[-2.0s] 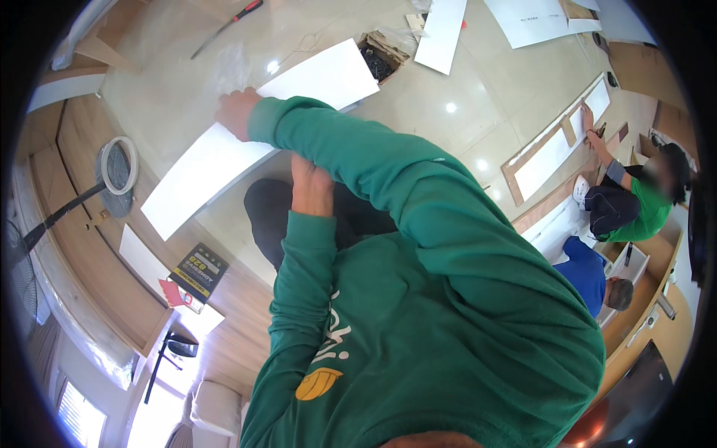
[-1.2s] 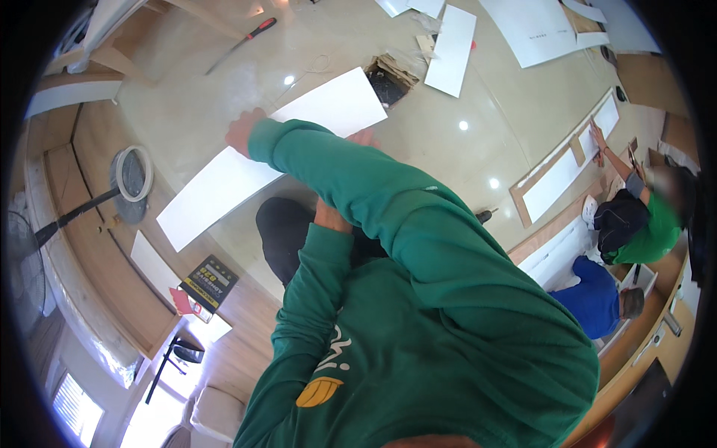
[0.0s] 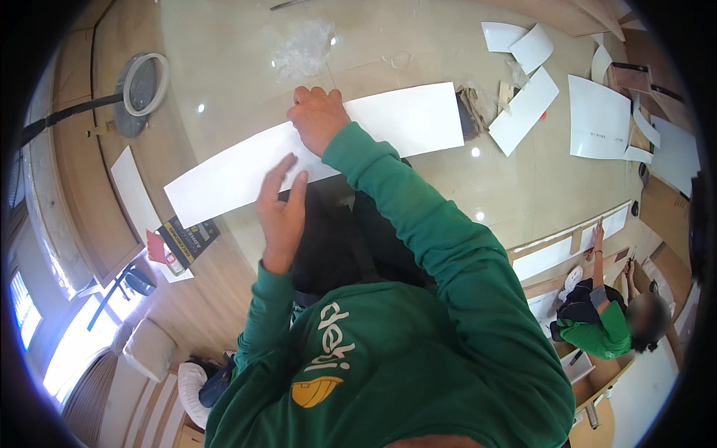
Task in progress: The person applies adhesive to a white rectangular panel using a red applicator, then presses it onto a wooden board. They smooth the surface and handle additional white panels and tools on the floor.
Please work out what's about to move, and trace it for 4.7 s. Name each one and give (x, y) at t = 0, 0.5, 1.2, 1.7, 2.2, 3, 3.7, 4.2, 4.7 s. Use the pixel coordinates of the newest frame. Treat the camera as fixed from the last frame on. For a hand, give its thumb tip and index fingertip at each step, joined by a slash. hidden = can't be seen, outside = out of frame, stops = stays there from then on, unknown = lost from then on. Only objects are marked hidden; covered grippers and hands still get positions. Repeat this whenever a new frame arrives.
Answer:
long white laminate panel: (314, 143) (328, 142) (326, 138) (318, 126) (321, 123) (317, 125) (319, 136) (311, 146) (300, 149)
left hand: (305, 178)/(294, 159) (387, 182)/(393, 111) (391, 150)/(390, 73) (379, 150)/(378, 76) (378, 153)/(373, 78) (379, 152)/(371, 84) (392, 153)/(371, 90) (389, 133)/(376, 93) (305, 132)/(279, 107)
right hand: (306, 124)/(302, 124) (452, 122)/(459, 109) (434, 116)/(434, 103) (441, 102)/(444, 94) (439, 98)/(442, 93) (441, 102)/(441, 98) (444, 109)/(448, 85) (421, 94)/(440, 69) (416, 93)/(447, 61)

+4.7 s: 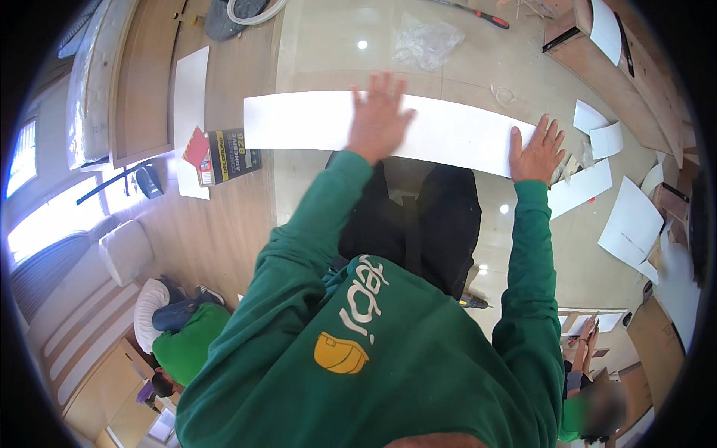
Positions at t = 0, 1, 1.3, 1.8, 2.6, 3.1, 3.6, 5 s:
long white laminate panel: (398, 124) (397, 129) (399, 130) (398, 122) (398, 115) (399, 115) (398, 101) (399, 124)
left hand: (412, 112)/(400, 79) (252, 100)/(245, 92) (250, 99)/(251, 107) (251, 97)/(251, 101) (253, 93)/(253, 99) (247, 94)/(259, 88) (236, 90)/(234, 94) (250, 97)/(246, 98)
right hand: (514, 130)/(548, 117) (537, 133)/(561, 128) (557, 134)/(551, 139) (561, 132)/(555, 137) (565, 126)/(560, 141) (554, 133)/(558, 133) (469, 255)/(469, 256) (516, 246)/(521, 246)

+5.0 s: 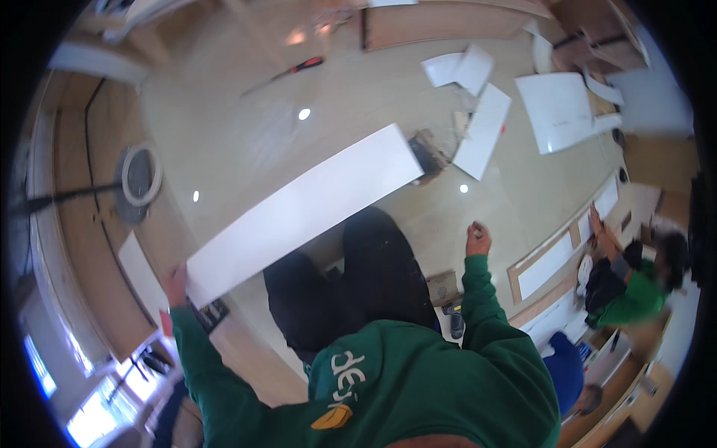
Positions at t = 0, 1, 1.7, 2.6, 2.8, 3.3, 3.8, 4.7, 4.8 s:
long white laminate panel: (305, 208) (255, 236) (250, 246) (289, 217) (290, 214) (284, 210) (279, 217) (294, 223) (299, 226)
left hand: (181, 264)/(181, 265) (206, 289)/(208, 279) (200, 304)/(206, 281) (193, 263)/(181, 268) (195, 261)/(180, 264) (247, 271)/(235, 251) (226, 284)/(223, 270) (188, 266)/(181, 275) (188, 270)/(184, 280)
right hand: (469, 227)/(474, 222) (258, 199)/(241, 169) (185, 274)/(173, 267) (306, 174)/(318, 138) (377, 124)/(402, 98) (368, 188)/(355, 171) (297, 238)/(295, 230) (399, 116)/(419, 111) (415, 110)/(423, 123)

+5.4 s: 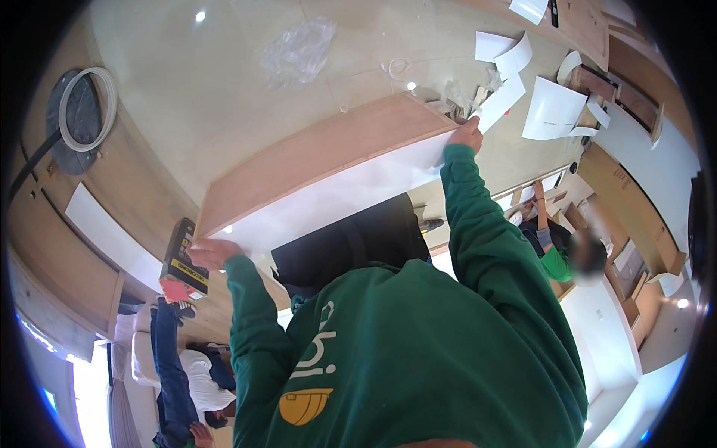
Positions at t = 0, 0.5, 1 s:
long white laminate panel: (342, 195) (345, 196) (334, 182)
right hand: (478, 118)/(456, 121) (471, 122)/(453, 125) (468, 103)/(449, 104)

